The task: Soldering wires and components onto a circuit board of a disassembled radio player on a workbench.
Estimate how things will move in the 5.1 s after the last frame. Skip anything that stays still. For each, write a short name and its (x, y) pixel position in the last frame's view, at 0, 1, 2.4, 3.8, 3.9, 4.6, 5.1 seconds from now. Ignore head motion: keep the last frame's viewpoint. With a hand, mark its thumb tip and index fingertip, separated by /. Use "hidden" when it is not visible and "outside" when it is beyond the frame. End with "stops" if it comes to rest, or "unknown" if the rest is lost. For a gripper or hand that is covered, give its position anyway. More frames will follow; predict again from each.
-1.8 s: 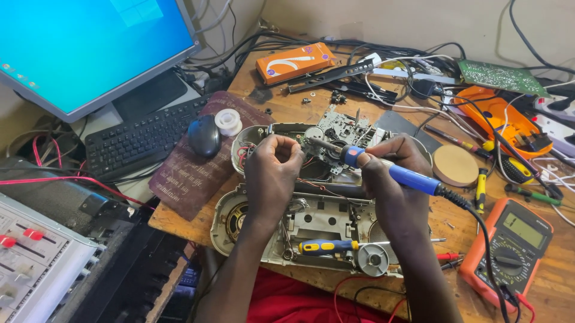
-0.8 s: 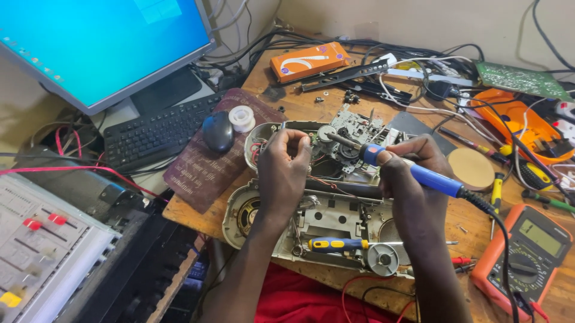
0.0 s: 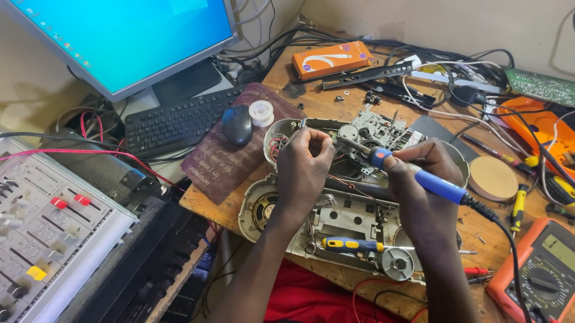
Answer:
blue soldering iron: (409, 172) (411, 172) (411, 172) (398, 138) (386, 139) (380, 141) (366, 146)
left hand: (328, 142)/(328, 143) (331, 144)/(330, 148) (329, 143)/(329, 149) (336, 143)/(340, 140) (337, 144)/(339, 140) (336, 149)/(341, 146) (338, 150)/(343, 147)
right hand: (392, 158)/(397, 156) (394, 159)/(399, 156) (393, 159)/(400, 164) (369, 149)/(401, 122) (360, 149)/(389, 124) (358, 147)/(381, 126) (352, 150)/(365, 131)

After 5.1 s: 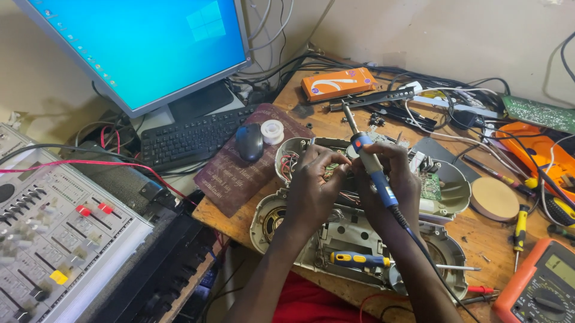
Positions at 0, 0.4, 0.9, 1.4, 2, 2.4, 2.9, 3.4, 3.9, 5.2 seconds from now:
blue soldering iron: (371, 163) (376, 162) (372, 163) (372, 163) (381, 158) (369, 161) (412, 168) (412, 190) (409, 190) (407, 190)
thin wire: (349, 165) (350, 165) (349, 164) (348, 164) (347, 163) (347, 166) (335, 161) (343, 163) stops
left hand: (344, 167)/(349, 164) (344, 166)/(347, 165) (347, 165)/(349, 164) (346, 163)/(348, 164) (344, 163)/(347, 163) (345, 166)/(348, 166) (329, 158)/(329, 166) (335, 164)/(333, 166) (338, 164)/(333, 168) (338, 160)/(333, 168)
right hand: (358, 167)/(371, 149) (355, 167)/(373, 149) (356, 168)/(371, 153) (357, 166)/(372, 152) (362, 159)/(379, 140) (353, 169)/(366, 149) (390, 168)/(404, 157) (395, 184)/(406, 179) (392, 184)/(403, 181) (389, 185)/(400, 182)

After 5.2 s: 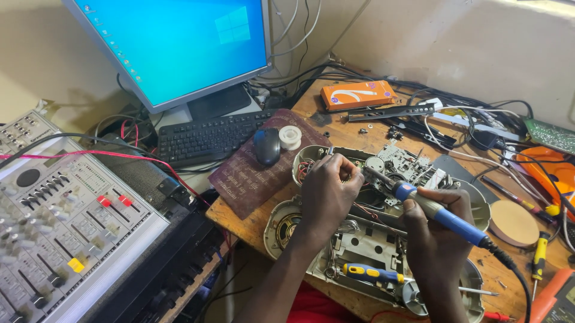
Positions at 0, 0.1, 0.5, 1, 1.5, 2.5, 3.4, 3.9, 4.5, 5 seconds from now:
blue soldering iron: (429, 206) (434, 205) (441, 199) (434, 203) (430, 203) (444, 205) (439, 203) (442, 202) (432, 201) (437, 203)
right hand: (411, 200)/(422, 198) (415, 198)/(428, 194) (420, 194)/(435, 189) (413, 196)/(425, 192) (411, 198)/(422, 193) (425, 198)/(436, 194) (420, 196)/(434, 191) (422, 194)/(434, 191) (413, 194)/(424, 189) (417, 195)/(429, 191)

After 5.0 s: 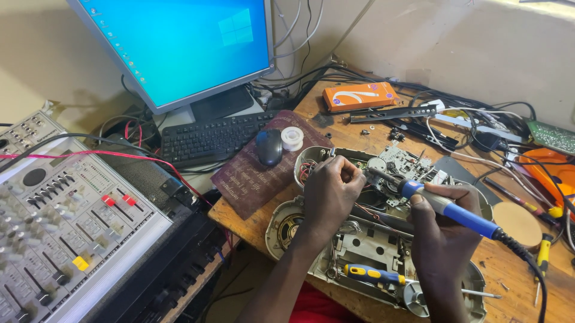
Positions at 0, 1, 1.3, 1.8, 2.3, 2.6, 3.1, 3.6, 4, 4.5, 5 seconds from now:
blue soldering iron: (438, 204) (438, 203) (436, 203) (439, 202) (441, 201) (436, 201) (436, 200) (444, 201) (444, 202) (460, 204) (462, 207)
right hand: (417, 196)/(430, 192) (419, 196)/(431, 192) (418, 196)/(428, 191) (419, 195)/(431, 191) (422, 194)/(432, 189) (418, 193)/(428, 190) (417, 194)/(429, 190) (425, 196)/(435, 191) (425, 196)/(435, 192) (441, 198)/(454, 194) (444, 199)/(456, 196)

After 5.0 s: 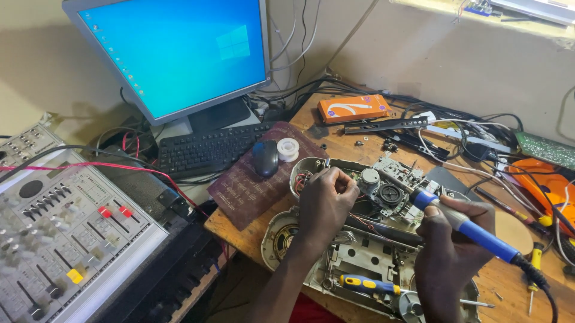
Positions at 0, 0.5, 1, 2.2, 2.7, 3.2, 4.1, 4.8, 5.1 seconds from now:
blue soldering iron: (451, 217) (450, 216) (450, 216) (455, 219) (459, 220) (442, 226) (400, 198) (426, 240) (425, 239)
thin wire: (358, 187) (358, 186) (359, 187) hidden (363, 198) (356, 184) (360, 195) stops
left hand: (351, 185)/(347, 191) (353, 186)/(348, 192) (353, 185)/(348, 190) (346, 170)/(342, 165) (356, 191)/(353, 191) (352, 185)/(353, 186) (355, 198)/(356, 194) (351, 189)/(348, 192) (352, 188)/(349, 193)
right hand: (434, 210)/(445, 207) (431, 209)/(444, 206) (430, 211)/(443, 207) (436, 211)/(448, 208) (440, 212)/(452, 209) (423, 219)/(435, 215) (386, 197)/(398, 187) (419, 226)/(421, 228) (418, 226)/(420, 229)

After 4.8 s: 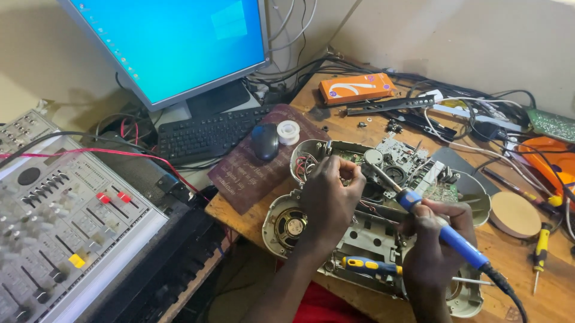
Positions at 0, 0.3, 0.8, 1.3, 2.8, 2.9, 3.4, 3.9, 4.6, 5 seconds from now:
blue soldering iron: (431, 221) (430, 220) (426, 216) (429, 217) (433, 215) (434, 215) (431, 215) (428, 213) (439, 216) (444, 217)
right hand: (424, 207)/(426, 209) (423, 207)/(425, 210) (418, 203)/(421, 204) (420, 202)/(423, 204) (422, 200)/(426, 205) (423, 200)/(427, 206) (422, 201)/(424, 205) (420, 201)/(421, 204) (428, 201)/(431, 205) (434, 202)/(438, 207)

